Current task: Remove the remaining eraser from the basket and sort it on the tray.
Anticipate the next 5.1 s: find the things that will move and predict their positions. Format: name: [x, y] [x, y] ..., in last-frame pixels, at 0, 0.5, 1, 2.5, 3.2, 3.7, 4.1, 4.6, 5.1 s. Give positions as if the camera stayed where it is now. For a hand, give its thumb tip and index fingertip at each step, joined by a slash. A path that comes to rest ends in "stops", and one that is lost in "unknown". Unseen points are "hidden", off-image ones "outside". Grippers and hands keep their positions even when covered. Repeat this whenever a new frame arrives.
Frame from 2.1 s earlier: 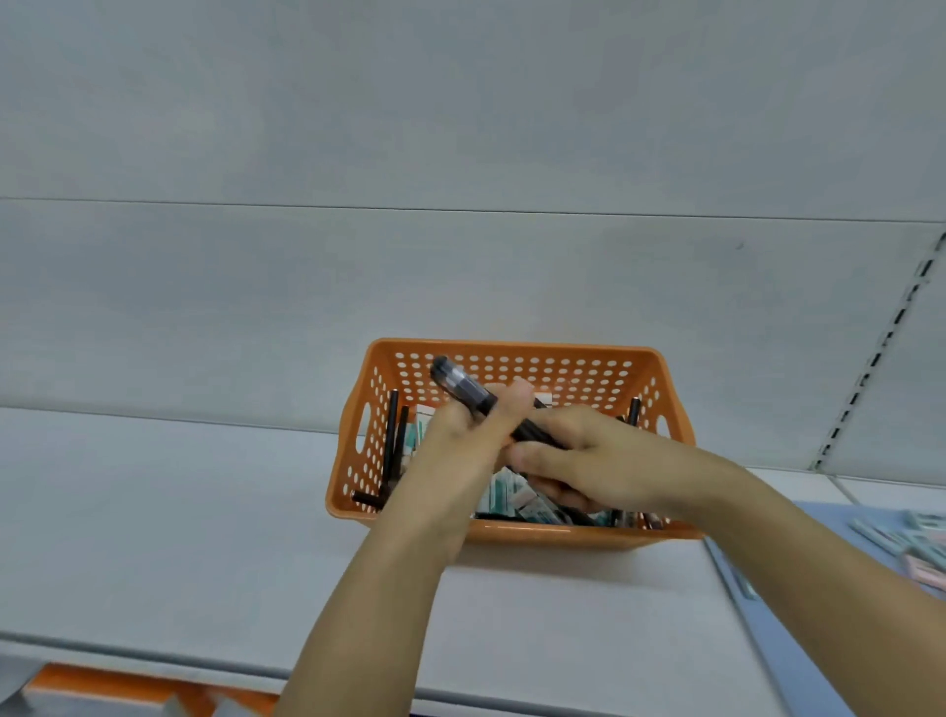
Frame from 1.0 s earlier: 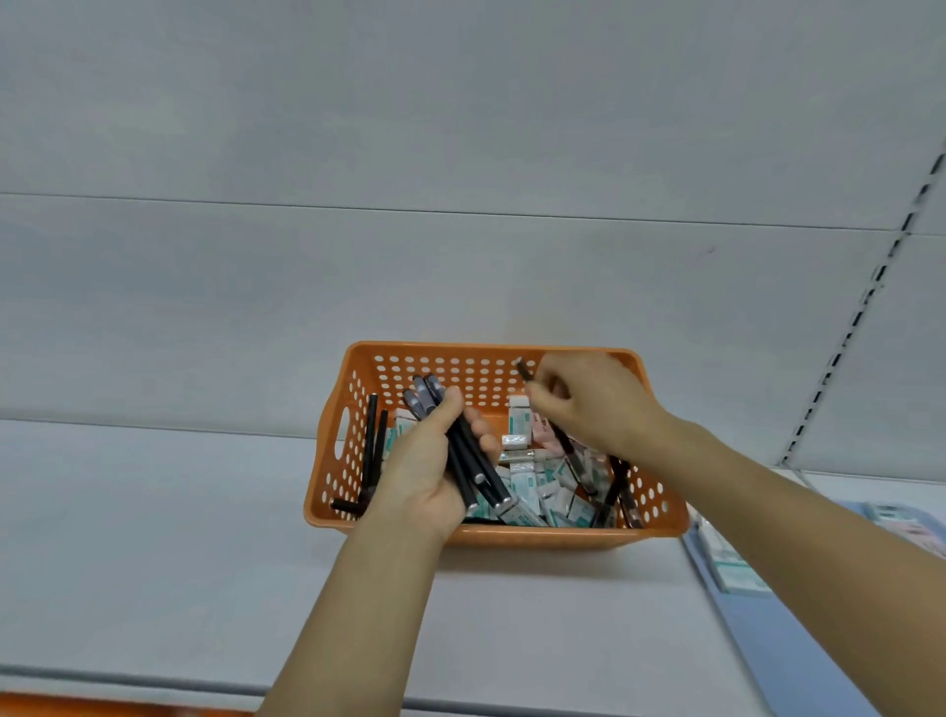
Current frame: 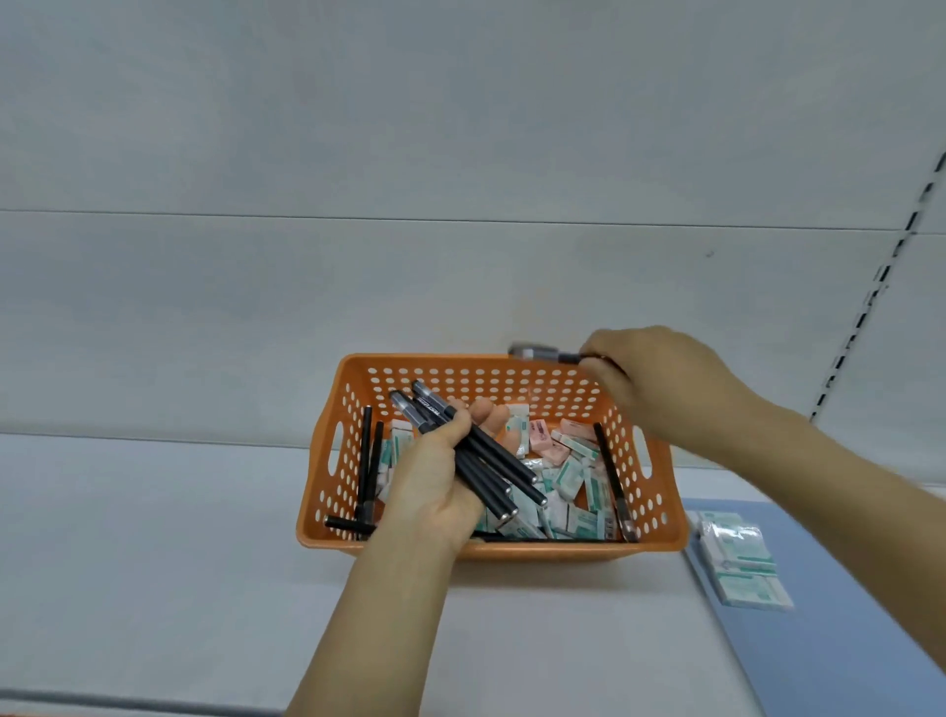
bunch of black pens: [469, 452] [680, 412] outside hidden hidden hidden hidden hidden hidden
handful of green-white erasers: hidden hidden hidden hidden [513, 450] [444, 415] [387, 432] [403, 437] [397, 441]
left hand: [476, 408]/[492, 406] [690, 365]/[703, 356] outside outside [436, 482]/[440, 455] [418, 373]/[466, 391] [359, 388]/[397, 385] [381, 381]/[432, 393] [389, 393]/[412, 397]
right hand: [575, 355]/[578, 363] [834, 370]/[750, 368] outside outside [508, 460]/[494, 425] [430, 425]/[425, 410] [422, 377]/[402, 384] [411, 423]/[407, 422] [485, 506]/[488, 489]

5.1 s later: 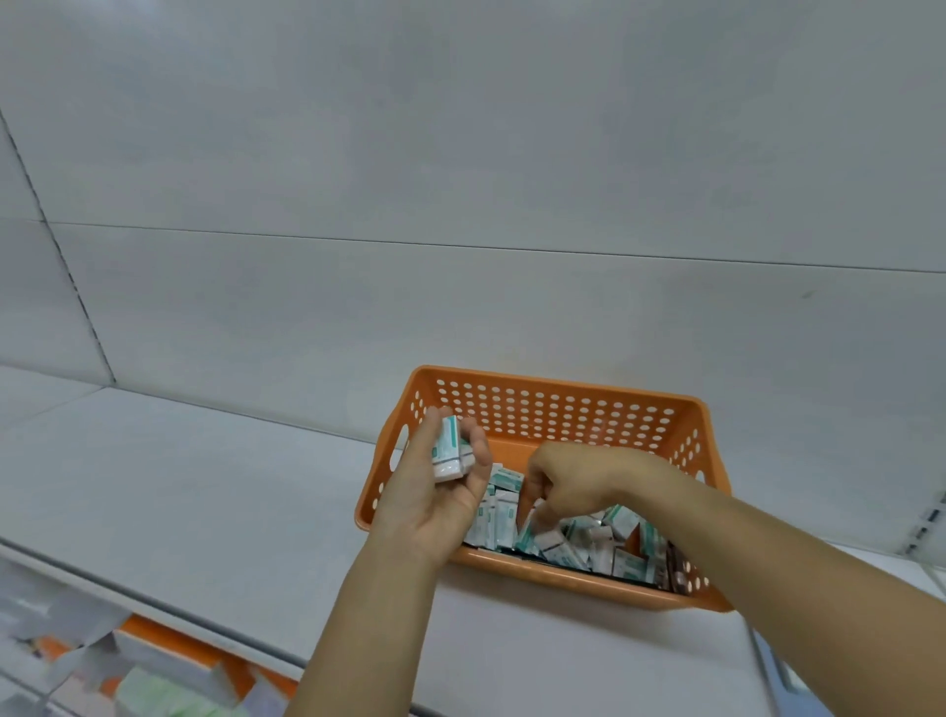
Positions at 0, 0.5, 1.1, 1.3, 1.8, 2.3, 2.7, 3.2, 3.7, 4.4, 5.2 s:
handful of green-white erasers: [451, 449] [447, 450] [676, 473] [862, 601] [808, 676] [783, 676] [790, 673] [777, 670] [840, 709] [826, 678] outside
pair of green-white erasers: hidden [543, 527] [808, 494] [881, 684] outside outside outside hidden hidden hidden hidden
left hand: [449, 405]/[469, 411] [445, 401]/[466, 409] [694, 419]/[710, 434] [937, 571]/[940, 575] [867, 650]/[860, 662] [832, 647]/[833, 659] [837, 639]/[837, 659] [787, 602]/[821, 642] [839, 610]/[910, 696] [807, 595]/[892, 657] outside/[886, 706]
right hand: [530, 527]/[536, 512] [548, 539]/[537, 521] [833, 517]/[820, 493] [905, 716]/[895, 676] outside outside outside outside outside/[824, 654] [819, 700]/[797, 645] outside

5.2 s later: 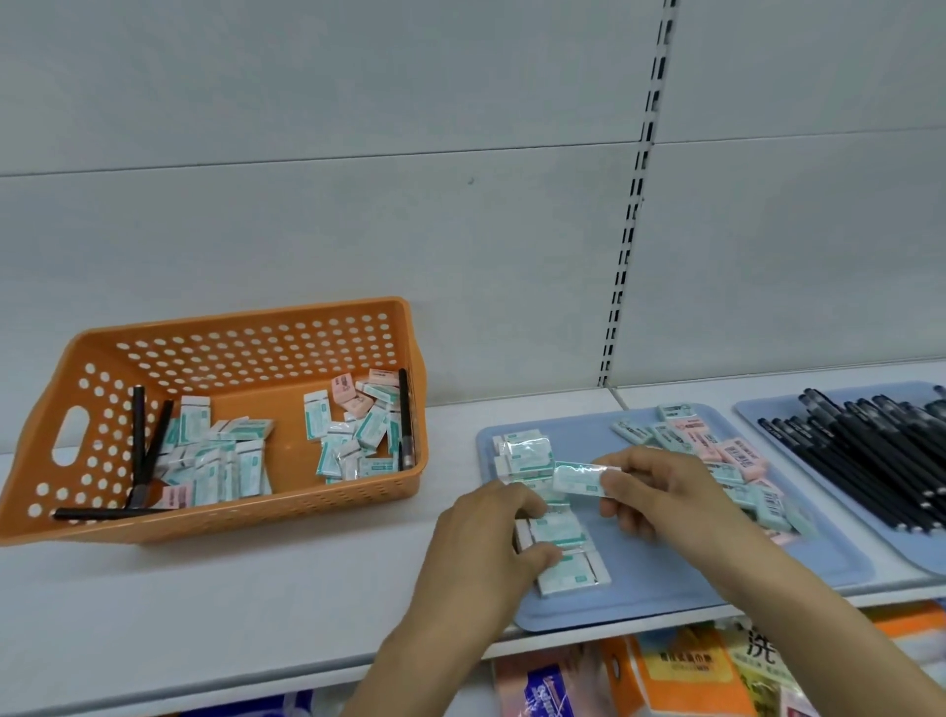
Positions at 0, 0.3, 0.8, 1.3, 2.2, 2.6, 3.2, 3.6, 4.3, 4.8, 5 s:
green-white eraser: [584, 479] [576, 517] hidden hidden hidden hidden hidden hidden hidden hidden hidden
bunch of green-white erasers: [226, 466] [226, 466] [226, 466] [226, 466] [254, 378] [396, 335] [510, 439] [522, 440] [539, 436] [515, 448] [520, 450]
green-white eraser: hidden hidden hidden hidden hidden hidden hidden [547, 463] [597, 520] stops
left hand: [562, 533]/[549, 496] [538, 508]/[544, 495] [454, 488]/[470, 474] [88, 419]/[80, 373] [131, 378]/[116, 332] [384, 317]/[408, 303] [506, 424]/[518, 409] [519, 428]/[530, 411] [542, 433]/[550, 408] [513, 449]/[521, 436] [520, 447]/[534, 436]
right hand: [604, 474]/[587, 476] [600, 504]/[593, 501] [496, 427]/[501, 442] [188, 461]/[226, 406] [229, 368]/[254, 376] [377, 293]/[381, 321] [590, 448]/[600, 468] [539, 431]/[534, 427] [546, 439]/[558, 437] [575, 448]/[578, 456] [545, 421]/[548, 439]

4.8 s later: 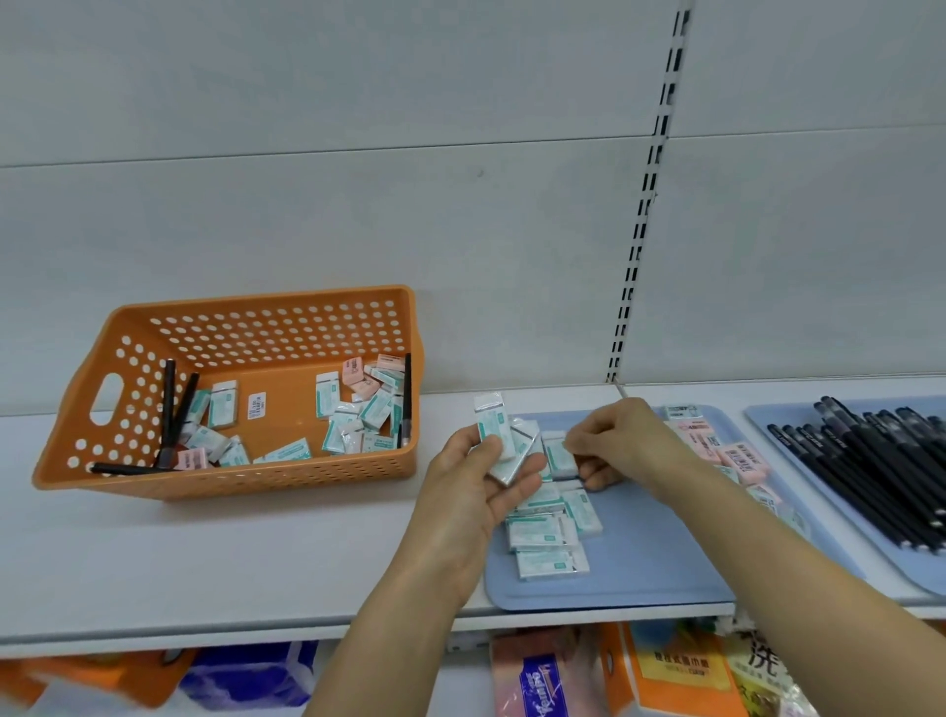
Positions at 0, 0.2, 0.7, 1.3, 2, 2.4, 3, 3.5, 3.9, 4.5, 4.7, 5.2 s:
small bunch of black pens: [173, 415] [173, 415] [173, 415] [173, 415] [173, 415] [173, 415] [191, 414] [173, 395] [219, 334] [427, 354] [478, 333] [892, 393]
bunch of green-white erasers: [504, 436] [509, 438] [545, 499] [538, 523] hidden hidden hidden hidden hidden hidden hidden hidden
left hand: [502, 436]/[512, 425] [508, 435]/[525, 426] [527, 502]/[541, 482] [515, 526]/[516, 500] [122, 390]/[112, 350] [101, 398]/[124, 347] [78, 375]/[97, 335] [53, 371]/[65, 336] [174, 315]/[294, 341] [407, 294]/[442, 284] [471, 273]/[516, 269] [904, 392]/[883, 401]
right hand: [570, 441]/[573, 449] [535, 411]/[538, 429] [581, 474]/[583, 475] [552, 565]/[541, 535] [226, 431]/[234, 413] [138, 477]/[181, 448] [174, 389]/[183, 383] [141, 362]/[150, 370] [202, 328]/[183, 320] [499, 303]/[460, 304] [507, 363]/[490, 342] [905, 437]/[907, 461]

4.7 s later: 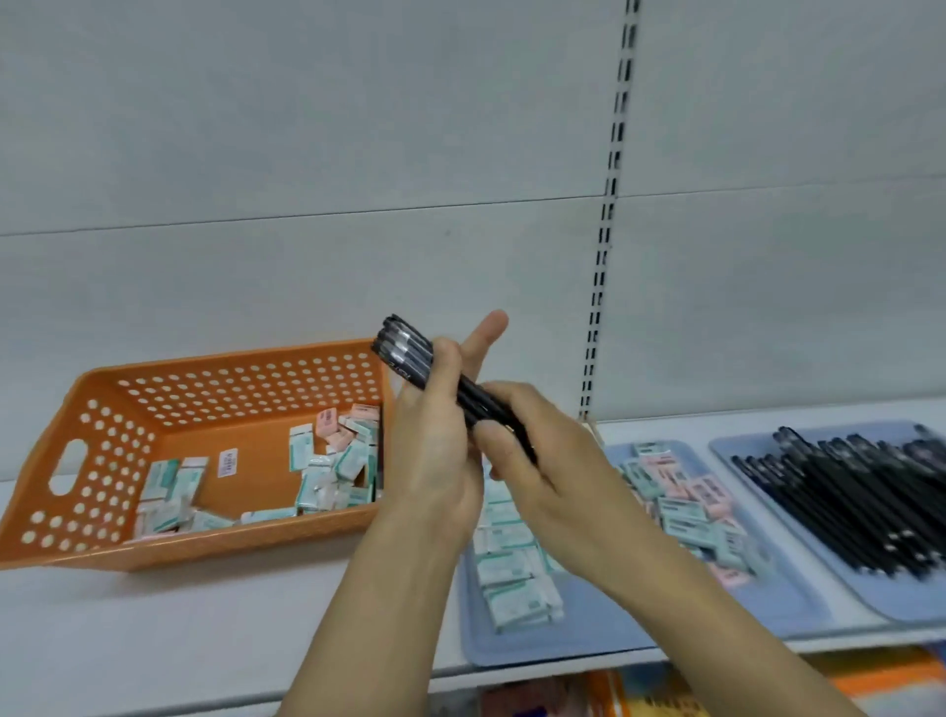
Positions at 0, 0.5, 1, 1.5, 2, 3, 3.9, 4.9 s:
small bunch of black pens: [455, 389] [846, 431] [918, 490] hidden hidden hidden hidden hidden
handful of pink and green erasers: [343, 430] [343, 430] [343, 430] [343, 430] [343, 430] [349, 437] [418, 372] [551, 480]
green-white eraser: hidden hidden hidden hidden hidden hidden [440, 400] [565, 489]
left hand: [446, 334]/[488, 330] [855, 431]/[839, 438] [855, 457]/[811, 451] [756, 419]/[753, 387] [308, 405]/[311, 387] [364, 454]/[353, 436] [424, 352]/[447, 352] [543, 440]/[561, 429]
right hand: [483, 418]/[466, 397] [861, 474]/[867, 496] [941, 519]/outside [815, 455]/[779, 437] [398, 413]/[394, 386] [380, 423]/[379, 374] [458, 349]/[449, 343] [562, 441]/[554, 447]

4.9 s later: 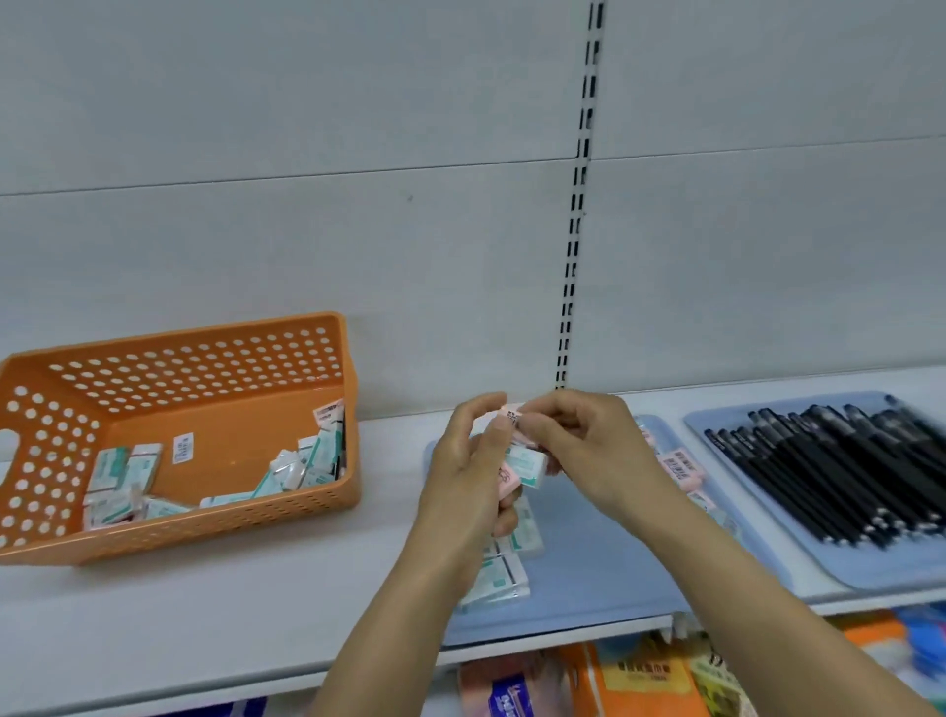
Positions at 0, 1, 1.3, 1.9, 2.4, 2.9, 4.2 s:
handful of pink and green erasers: [508, 455] [660, 500] [660, 500] hidden hidden hidden hidden
green-white eraser: [526, 464] [684, 446] [627, 446] [476, 472] [484, 466] hidden hidden
green-white eraser: [140, 467] [140, 467] [140, 467] [140, 467] [140, 467] hidden [114, 499]
left hand: [503, 414]/[523, 403] [647, 525]/[673, 455] [623, 499]/[628, 447] [486, 479]/[493, 439] [480, 450]/[491, 440] [187, 401]/[194, 376] outside
right hand: [523, 415]/[516, 421] [689, 442]/[682, 429] [632, 440]/[634, 426] [570, 476]/[576, 442] [635, 513]/[622, 514] [360, 405]/[349, 410] [49, 540]/[68, 510]

